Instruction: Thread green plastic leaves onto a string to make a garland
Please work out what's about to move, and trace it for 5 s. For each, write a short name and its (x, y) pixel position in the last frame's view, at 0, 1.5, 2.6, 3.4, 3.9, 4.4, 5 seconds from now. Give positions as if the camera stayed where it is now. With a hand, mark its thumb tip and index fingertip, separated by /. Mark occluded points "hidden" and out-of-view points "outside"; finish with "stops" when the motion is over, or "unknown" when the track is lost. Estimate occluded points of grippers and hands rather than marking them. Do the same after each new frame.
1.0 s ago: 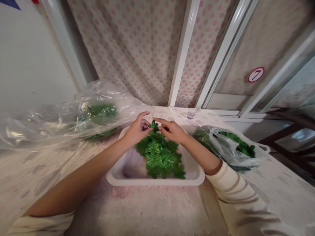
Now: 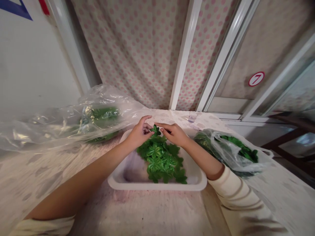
left hand: (154, 133)/(152, 118) (155, 132)/(151, 123) (155, 133)/(153, 125) (156, 137)/(156, 136) (155, 133)/(155, 134) stops
right hand: (162, 130)/(155, 124) (162, 131)/(155, 128) (161, 134)/(159, 131) (158, 136)/(158, 135) (161, 135)/(159, 133) stops

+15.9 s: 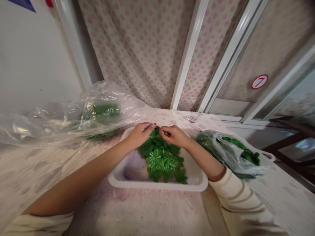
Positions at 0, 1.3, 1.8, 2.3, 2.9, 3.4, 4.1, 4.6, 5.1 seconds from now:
left hand: (155, 125)/(159, 127) (153, 121)/(156, 126) (155, 125)/(157, 127) (158, 132)/(158, 126) (154, 127)/(157, 128) (155, 129)/(157, 129) (154, 129)/(157, 130) (157, 132)/(156, 135) (159, 130)/(156, 135)
right hand: (162, 136)/(160, 137) (164, 134)/(162, 135) (164, 133)/(163, 134) (164, 134)/(163, 135) (165, 135)/(163, 135) (161, 136)/(158, 128) (162, 133)/(160, 133) stops

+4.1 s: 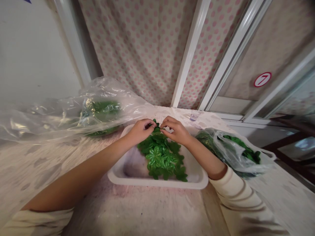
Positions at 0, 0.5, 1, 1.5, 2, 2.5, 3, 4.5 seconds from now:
small stack of green plastic leaves: (156, 125) (156, 127) (156, 127) (151, 120) (156, 126) stops
left hand: (154, 126)/(157, 127) (158, 129)/(156, 132) (159, 128)/(156, 132) (152, 121)/(153, 117) (157, 130)/(154, 112) (156, 129)/(153, 112) (156, 129)/(153, 112) (157, 126)/(157, 129)
right hand: (162, 130)/(161, 130) (162, 129)/(160, 130) (162, 128)/(160, 130) (161, 136)/(157, 136) (163, 130)/(156, 118) (163, 130)/(155, 120) (162, 130)/(156, 123) (163, 131)/(160, 131)

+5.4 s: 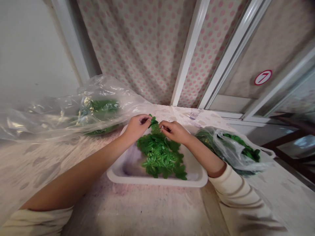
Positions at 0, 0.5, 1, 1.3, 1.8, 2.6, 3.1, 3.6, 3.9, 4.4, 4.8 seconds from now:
small stack of green plastic leaves: (153, 122) (151, 116) (155, 123) (156, 124) (155, 123) (157, 126) (156, 127) (157, 127) (156, 126) (154, 124) (153, 122)
left hand: (151, 120)/(153, 119) (149, 119)/(151, 113) (155, 126)/(155, 113) (155, 127)/(155, 113) (155, 126)/(152, 111) (157, 130)/(157, 116) (156, 130)/(159, 125) (156, 131)/(158, 129) (156, 124)/(158, 126) (152, 120)/(156, 122) (149, 119)/(152, 117)
right hand: (162, 130)/(159, 130) (162, 132)/(159, 132) (162, 130)/(159, 126) (162, 130)/(156, 118) (162, 130)/(155, 117) (162, 129)/(158, 124) (163, 129)/(160, 127) stops

